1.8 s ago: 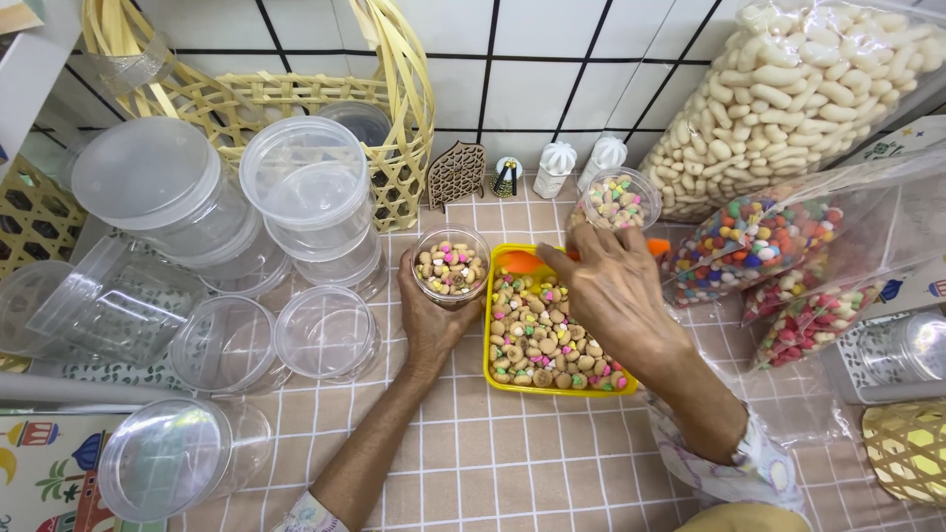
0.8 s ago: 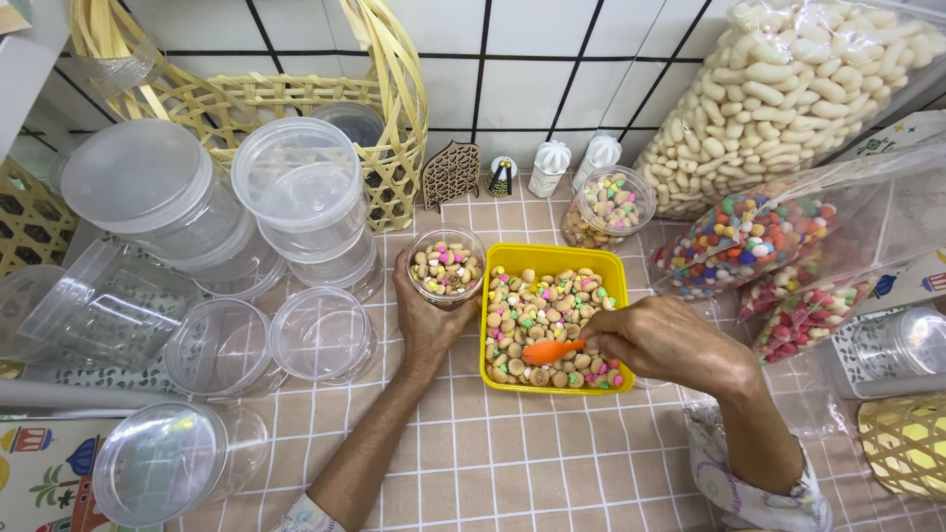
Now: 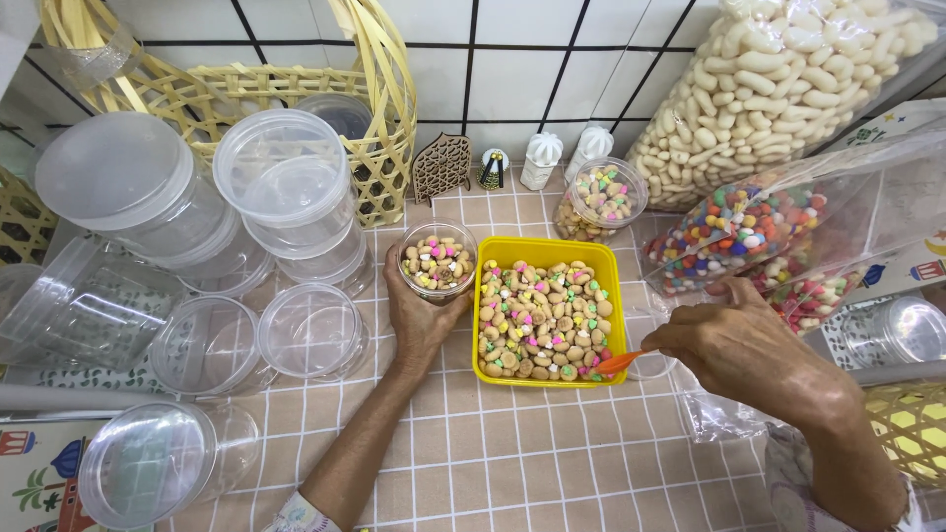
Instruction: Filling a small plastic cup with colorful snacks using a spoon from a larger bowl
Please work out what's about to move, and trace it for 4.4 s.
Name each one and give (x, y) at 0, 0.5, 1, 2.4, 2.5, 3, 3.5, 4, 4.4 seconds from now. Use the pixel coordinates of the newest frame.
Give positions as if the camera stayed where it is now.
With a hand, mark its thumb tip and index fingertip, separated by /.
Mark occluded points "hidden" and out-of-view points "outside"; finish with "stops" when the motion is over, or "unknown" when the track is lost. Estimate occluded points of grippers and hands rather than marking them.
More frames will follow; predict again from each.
orange plastic spoon: (650, 349) (642, 317) (644, 299) (639, 283) (645, 286) (637, 309) (615, 283) (594, 260) (583, 269)
right hand: (668, 349)/(644, 351) (634, 327)/(641, 340) (636, 304)/(627, 318) (635, 299)/(628, 303) (645, 308)/(638, 314) (642, 336)/(636, 346) (615, 330)/(611, 337) (588, 272)/(588, 276) (579, 277)/(568, 287)

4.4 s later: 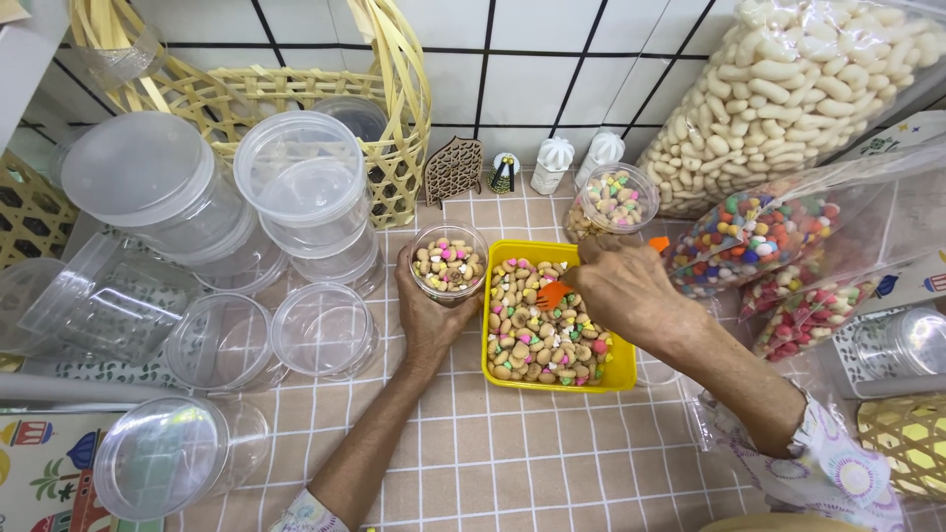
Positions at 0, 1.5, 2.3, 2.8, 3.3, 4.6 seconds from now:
orange plastic spoon: (594, 273) (573, 305) (573, 302) (565, 320) stops
right hand: (590, 281)/(579, 291) (557, 306)/(545, 300) (560, 308)/(544, 311) (542, 326)/(527, 313) (543, 319)/(529, 304) (543, 319)/(526, 300)

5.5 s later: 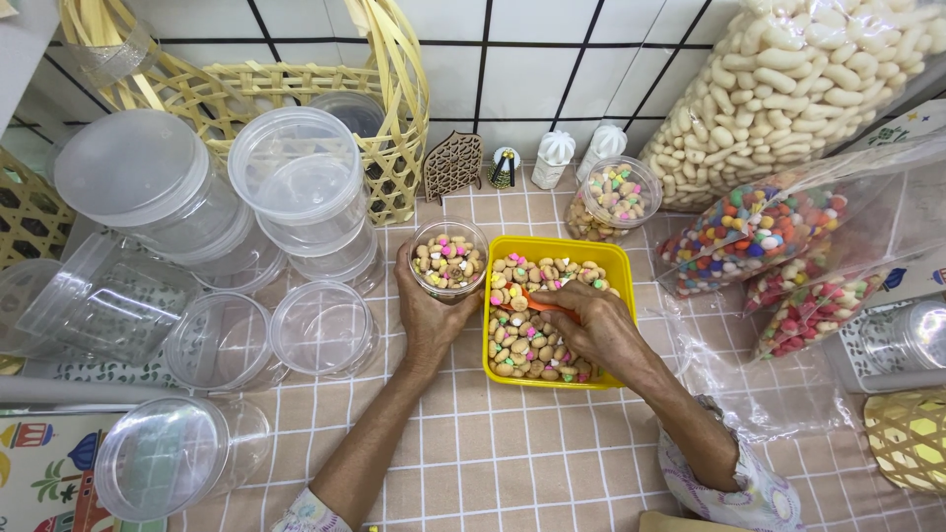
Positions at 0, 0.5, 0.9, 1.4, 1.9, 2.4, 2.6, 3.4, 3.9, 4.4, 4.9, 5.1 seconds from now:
orange plastic spoon: (562, 307) (559, 298) (554, 285) (554, 277) (569, 304) (555, 298) (557, 292) (560, 285) (562, 281) stops
right hand: (544, 313)/(530, 295) (550, 303)/(536, 283) (541, 289)/(529, 270) (544, 284)/(534, 268) (569, 309)/(554, 295) (549, 302)/(535, 289) (548, 297)/(537, 283) (553, 289)/(542, 271) (555, 287)/(543, 268) (550, 287)/(538, 268) (552, 285)/(540, 263) (551, 277)/(539, 256)

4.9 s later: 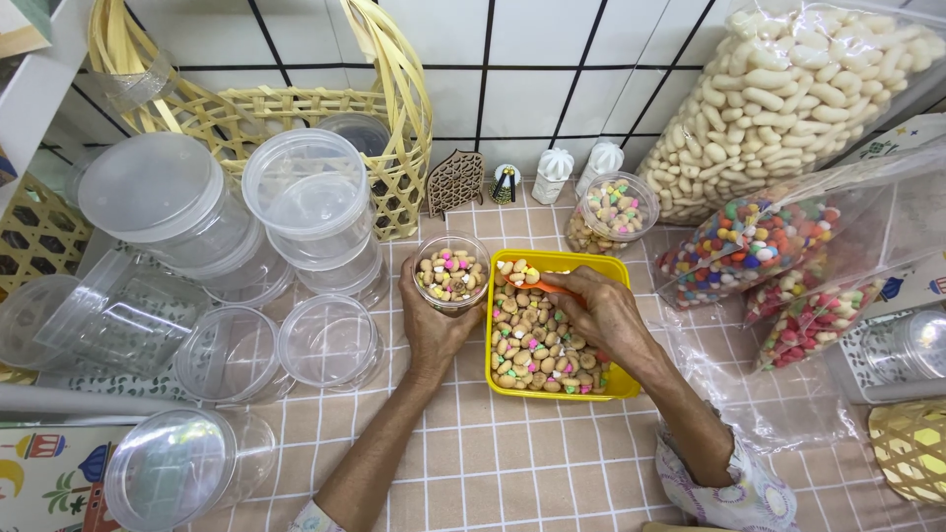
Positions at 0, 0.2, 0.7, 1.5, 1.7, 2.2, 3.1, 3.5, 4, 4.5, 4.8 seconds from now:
orange plastic spoon: (562, 290) (561, 286) (538, 277) (570, 294) (568, 292) (556, 287) (586, 319) (589, 294) (576, 285) (572, 294) (573, 295)
right hand: (553, 296)/(540, 274) (552, 289)/(539, 268) (536, 285)/(513, 275) (570, 299)/(546, 284) (565, 297)/(542, 288) (554, 295)/(541, 281) (581, 322)/(551, 323) (586, 298)/(561, 292) (570, 295)/(558, 299) (564, 302)/(551, 310) (560, 304)/(557, 307)

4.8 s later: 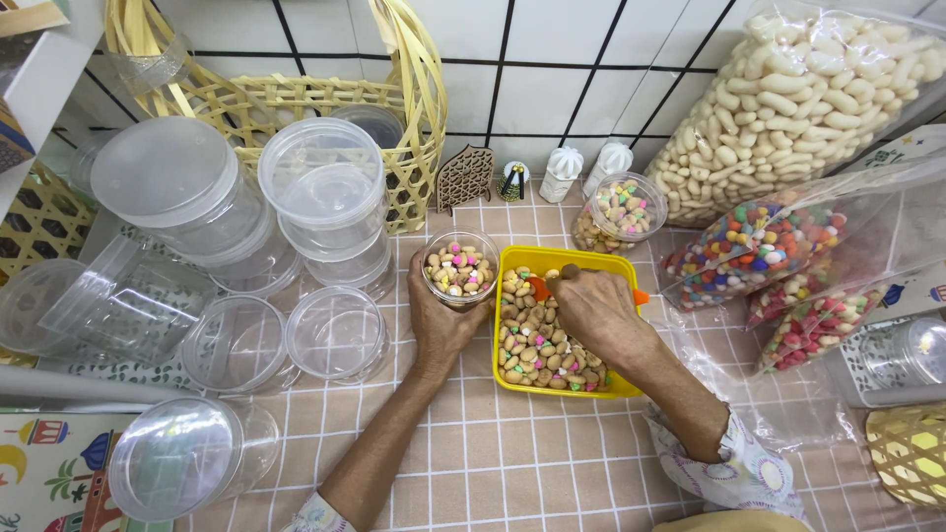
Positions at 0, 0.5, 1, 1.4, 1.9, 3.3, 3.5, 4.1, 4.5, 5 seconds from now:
orange plastic spoon: (584, 293) (578, 291) (571, 308) (584, 298) (583, 302) (576, 309) stops
right hand: (571, 301)/(567, 304) (569, 307)/(562, 310) (542, 318)/(544, 313) (574, 310)/(568, 316) (556, 310)/(546, 308) (549, 310)/(538, 300) stops

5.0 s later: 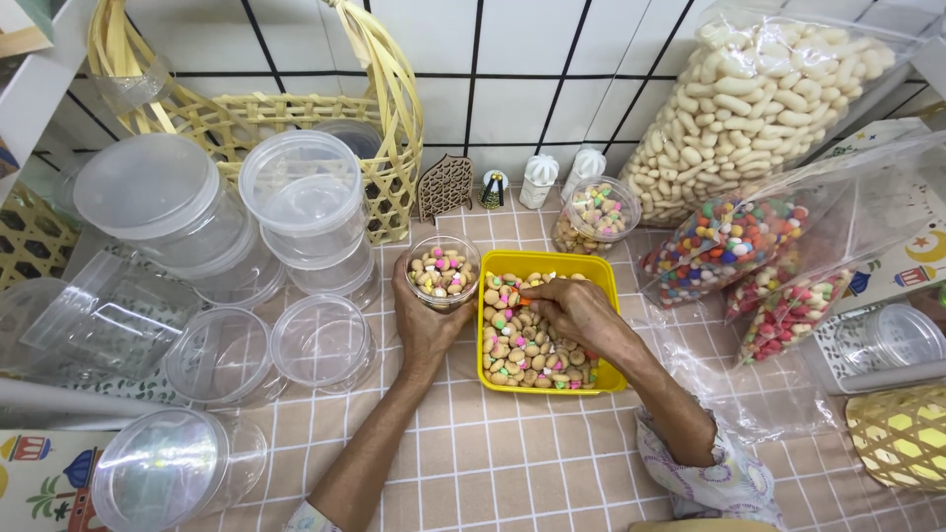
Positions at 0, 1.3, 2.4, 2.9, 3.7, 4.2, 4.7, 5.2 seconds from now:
orange plastic spoon: (553, 304) (559, 282) (546, 297) (547, 296) (543, 291) (543, 270) (572, 275) (557, 276)
right hand: (533, 306)/(520, 294) (553, 290)/(541, 301) (528, 301)/(520, 301) (526, 305)/(515, 296) (535, 296)/(521, 287) (535, 272)/(523, 263) (559, 280)/(539, 272) (551, 285)/(541, 295)

